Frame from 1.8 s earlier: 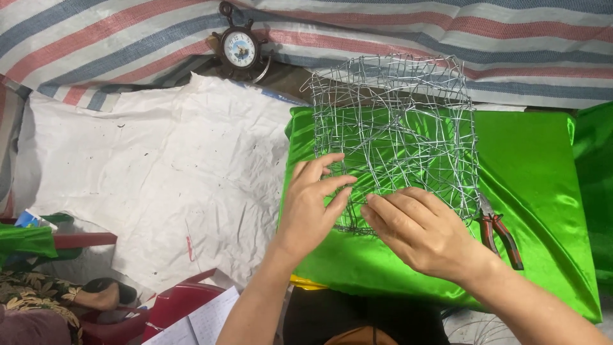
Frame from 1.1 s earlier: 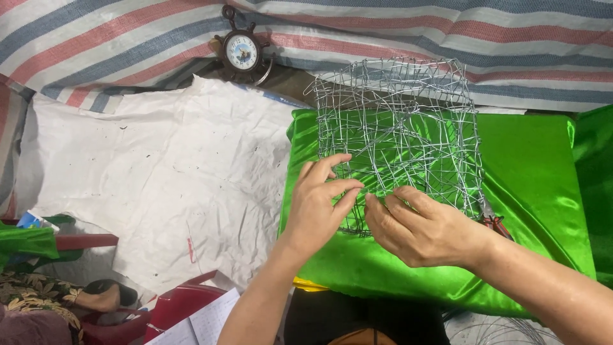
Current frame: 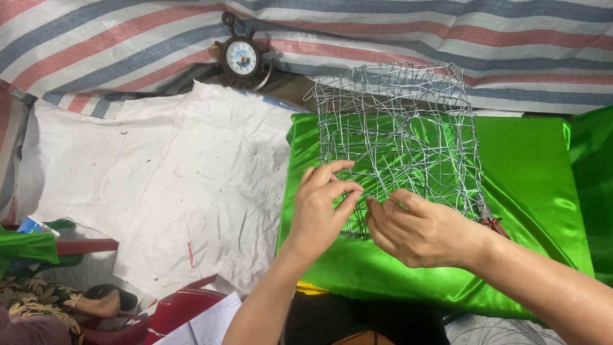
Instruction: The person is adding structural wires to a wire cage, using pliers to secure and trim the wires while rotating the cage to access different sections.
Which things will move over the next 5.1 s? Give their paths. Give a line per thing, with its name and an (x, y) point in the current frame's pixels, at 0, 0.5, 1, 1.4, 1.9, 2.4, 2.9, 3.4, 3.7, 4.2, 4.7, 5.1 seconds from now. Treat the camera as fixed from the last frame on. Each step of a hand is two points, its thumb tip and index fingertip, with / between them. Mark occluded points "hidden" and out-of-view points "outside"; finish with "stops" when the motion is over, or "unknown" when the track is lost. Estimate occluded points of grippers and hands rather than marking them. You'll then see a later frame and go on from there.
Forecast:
left hand: (357, 191)/(359, 191) (357, 197)/(361, 193) (378, 239)/(368, 191) (371, 233)/(364, 191) (372, 233)/(365, 192) (370, 230)/(366, 196) (376, 231)/(364, 195) (374, 231)/(367, 191) (371, 236)/(365, 187) (373, 232)/(367, 195) stops
right hand: (378, 226)/(373, 215) (377, 217)/(379, 215) (414, 240)/(412, 235) (377, 233)/(387, 215) (377, 212)/(382, 201) (375, 208)/(377, 196) (376, 198)/(379, 188) (368, 195)/(373, 193) (372, 199)/(379, 195) (374, 209)/(382, 209) (373, 206)/(378, 202) (371, 205)/(376, 198)

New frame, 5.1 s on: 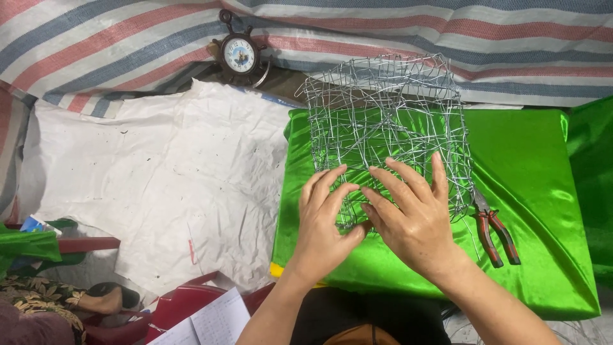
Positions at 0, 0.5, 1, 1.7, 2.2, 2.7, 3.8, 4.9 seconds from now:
left hand: (362, 223)/(358, 190) (362, 224)/(358, 186) (358, 222)/(358, 185) (361, 224)/(353, 209) (371, 218)/(362, 200) (375, 220)/(368, 202) (362, 224)/(349, 180) (357, 228)/(345, 207)
right hand: (360, 198)/(365, 191) (361, 198)/(365, 189) (364, 200)/(367, 189) (376, 231)/(374, 224) (378, 185)/(384, 186) (380, 188)/(386, 189) (361, 213)/(370, 198) (359, 216)/(369, 201)

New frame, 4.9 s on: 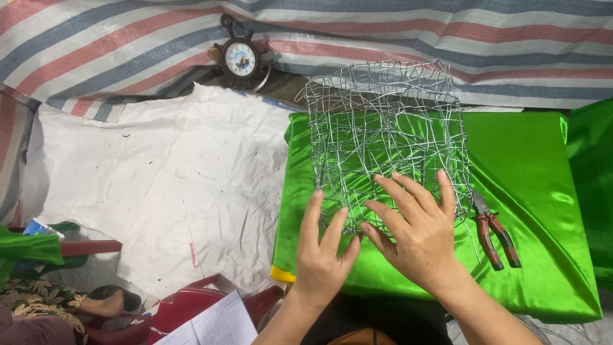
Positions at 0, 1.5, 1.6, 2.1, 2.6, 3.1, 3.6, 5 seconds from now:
right hand: (359, 219)/(368, 205) (360, 230)/(378, 206) (360, 229)/(379, 205) (359, 225)/(373, 203) (376, 230)/(397, 199) (388, 225)/(400, 208) (376, 225)/(391, 204) (382, 234)/(383, 227)

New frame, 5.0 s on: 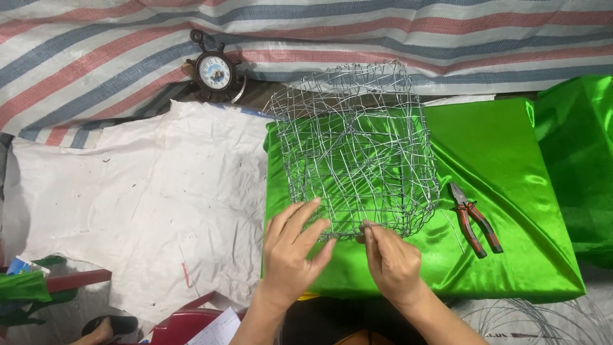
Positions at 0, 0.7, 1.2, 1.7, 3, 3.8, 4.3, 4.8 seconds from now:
left hand: (333, 234)/(329, 223) (334, 232)/(330, 222) (333, 233)/(327, 215) (336, 229)/(331, 201) (342, 147)/(348, 155) (333, 152)/(344, 152) (341, 136)/(344, 116) (343, 135)/(350, 119)
right hand: (364, 234)/(365, 227) (368, 233)/(372, 219) (383, 251)/(386, 238) (367, 191)/(372, 180) (363, 181)/(370, 168) (388, 139)/(385, 135) (361, 145)/(361, 131) (364, 141)/(364, 129)

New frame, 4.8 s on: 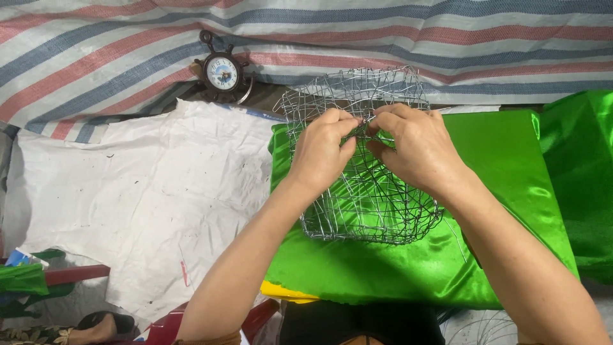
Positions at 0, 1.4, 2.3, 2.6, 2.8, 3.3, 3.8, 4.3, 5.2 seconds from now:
left hand: (351, 140)/(358, 124) (343, 146)/(351, 124) (340, 143)/(349, 124) (344, 154)/(346, 124) (370, 187)/(382, 175) (388, 198)/(394, 188) (386, 196)/(393, 188) (388, 198)/(395, 176) (381, 191)/(410, 172)
right hand: (371, 146)/(372, 134) (413, 183)/(409, 178) (415, 175)/(418, 184) (431, 181)/(425, 172) (412, 183)/(413, 176) (407, 173)/(407, 173) (409, 170)/(407, 163) (414, 174)/(414, 181) (437, 202)/(423, 184)

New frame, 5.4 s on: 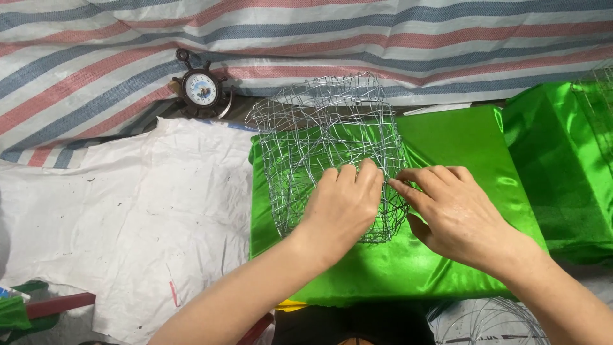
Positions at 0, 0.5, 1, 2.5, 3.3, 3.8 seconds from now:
left hand: (362, 183)/(366, 177) (364, 186)/(362, 184) (360, 185)/(359, 196) (302, 166)/(305, 144) (303, 155)/(309, 139) (287, 153)/(294, 139)
right hand: (413, 219)/(394, 183) (397, 204)/(392, 185) (398, 204)/(392, 187) (400, 173)/(390, 156) (348, 127)/(346, 129) (358, 130)/(353, 128)

